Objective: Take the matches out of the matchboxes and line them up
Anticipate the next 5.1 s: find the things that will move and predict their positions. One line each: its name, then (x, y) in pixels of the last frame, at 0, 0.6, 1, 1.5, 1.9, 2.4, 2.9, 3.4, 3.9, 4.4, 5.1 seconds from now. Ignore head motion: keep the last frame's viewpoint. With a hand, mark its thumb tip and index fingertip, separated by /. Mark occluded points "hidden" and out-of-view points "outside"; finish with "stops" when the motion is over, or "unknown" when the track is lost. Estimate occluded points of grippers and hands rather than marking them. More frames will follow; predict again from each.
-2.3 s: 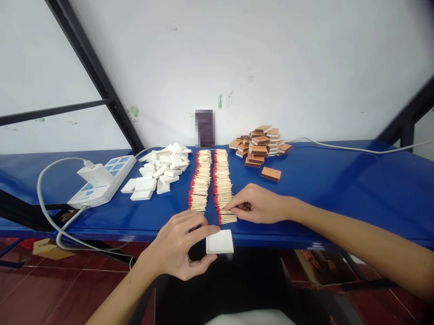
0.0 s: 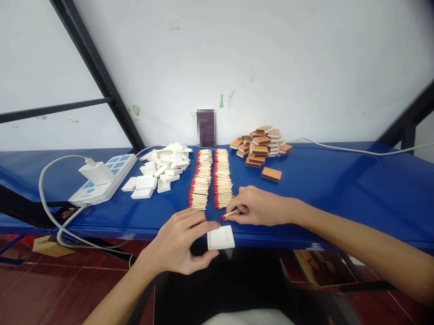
white matchbox tray: (221, 238) (230, 239) (231, 236) (228, 232) (232, 231) (227, 233) (227, 233) (227, 229) stops
small bunch of red-tipped matches: (230, 215) (233, 213) (234, 212) (233, 224) (231, 229) (227, 233) stops
left hand: (213, 248)/(220, 229) (222, 249)/(227, 230) (223, 246)/(229, 227) (230, 244)/(221, 225) (228, 242)/(224, 228) (222, 244)/(224, 230) (221, 243)/(224, 226) (223, 238)/(223, 223) (220, 238)/(225, 227) stops
right hand: (229, 219)/(231, 222) (236, 216)/(240, 219) (236, 215)/(241, 218) (233, 231)/(236, 232) (230, 228)/(233, 225) (239, 215)/(242, 215) (250, 215)/(251, 214) (236, 225)/(234, 223) (236, 233)/(236, 228) (233, 226)/(237, 227) (230, 270)/(227, 268)

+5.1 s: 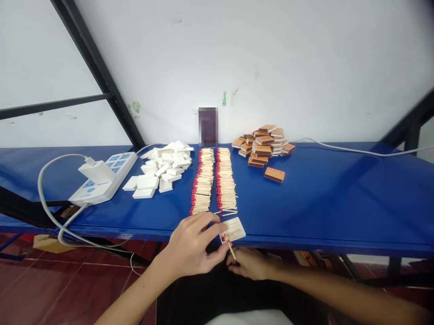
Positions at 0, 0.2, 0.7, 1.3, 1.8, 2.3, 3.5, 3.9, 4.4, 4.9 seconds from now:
left hand: (224, 240)/(228, 231) (225, 240)/(227, 231) (225, 239)/(227, 228) (227, 241)/(225, 228) (227, 244)/(219, 228) (229, 245)/(221, 231) (229, 254)/(221, 232) (230, 255)/(223, 234) (229, 245)/(225, 229) (225, 239)/(225, 228)
right hand: (231, 270)/(227, 267) (232, 303)/(230, 301) (234, 261)/(235, 265) (239, 234)/(237, 238) (226, 236)/(227, 236) (220, 213)/(222, 220) (218, 211)/(216, 213) (229, 200)/(220, 197) (233, 235)/(238, 236) (234, 232)/(232, 232)

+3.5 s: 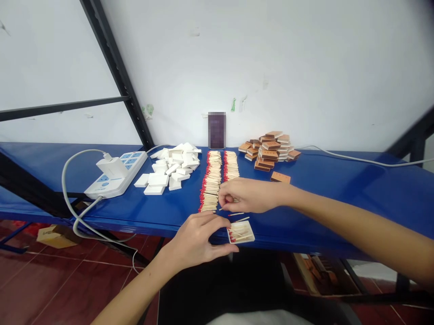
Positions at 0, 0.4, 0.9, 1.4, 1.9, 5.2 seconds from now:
white matchbox tray: (241, 232) (241, 230) (240, 229) (239, 227) (239, 227) (244, 223)
left hand: (237, 250)/(230, 228) (239, 250)/(232, 230) (237, 241)/(234, 226) (233, 235)/(234, 225) (233, 235)/(235, 225) unknown
right hand: (227, 208)/(225, 211) (238, 198)/(229, 196) (242, 231)/(247, 232) (243, 228)/(241, 229) (239, 229)/(239, 230) outside

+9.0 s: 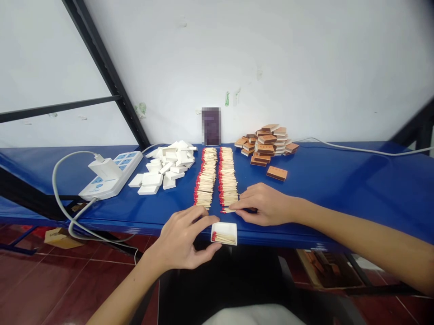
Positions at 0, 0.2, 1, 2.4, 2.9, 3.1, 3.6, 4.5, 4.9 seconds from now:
right hand: (238, 212)/(233, 215) (238, 213)/(232, 217) (239, 213)/(234, 216) (241, 212)/(238, 218) (239, 214)/(236, 216) (237, 214)/(238, 216) (238, 217)/(232, 220) (239, 215)/(236, 219) (235, 217)/(244, 218)

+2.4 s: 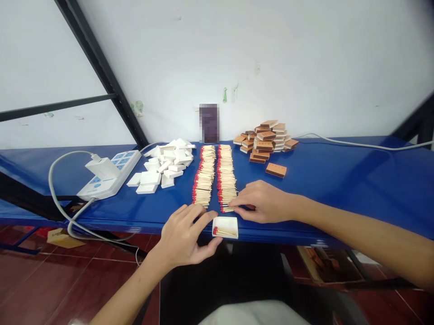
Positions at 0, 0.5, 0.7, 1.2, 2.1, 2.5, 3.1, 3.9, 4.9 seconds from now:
left hand: (218, 235)/(216, 217) (218, 235)/(216, 217) (218, 236)/(217, 217) (219, 236)/(216, 217) (219, 236)/(217, 217) (219, 236)/(217, 217) (220, 236)/(217, 217) (219, 236)/(217, 217) (215, 229)/(221, 228)
right hand: (239, 210)/(237, 215) (237, 212)/(235, 214) (236, 212)/(237, 214) (237, 214)/(231, 218) (238, 212)/(235, 217) (234, 214)/(243, 215) (233, 213)/(250, 213) (237, 214)/(224, 212) (237, 232)/(226, 232)

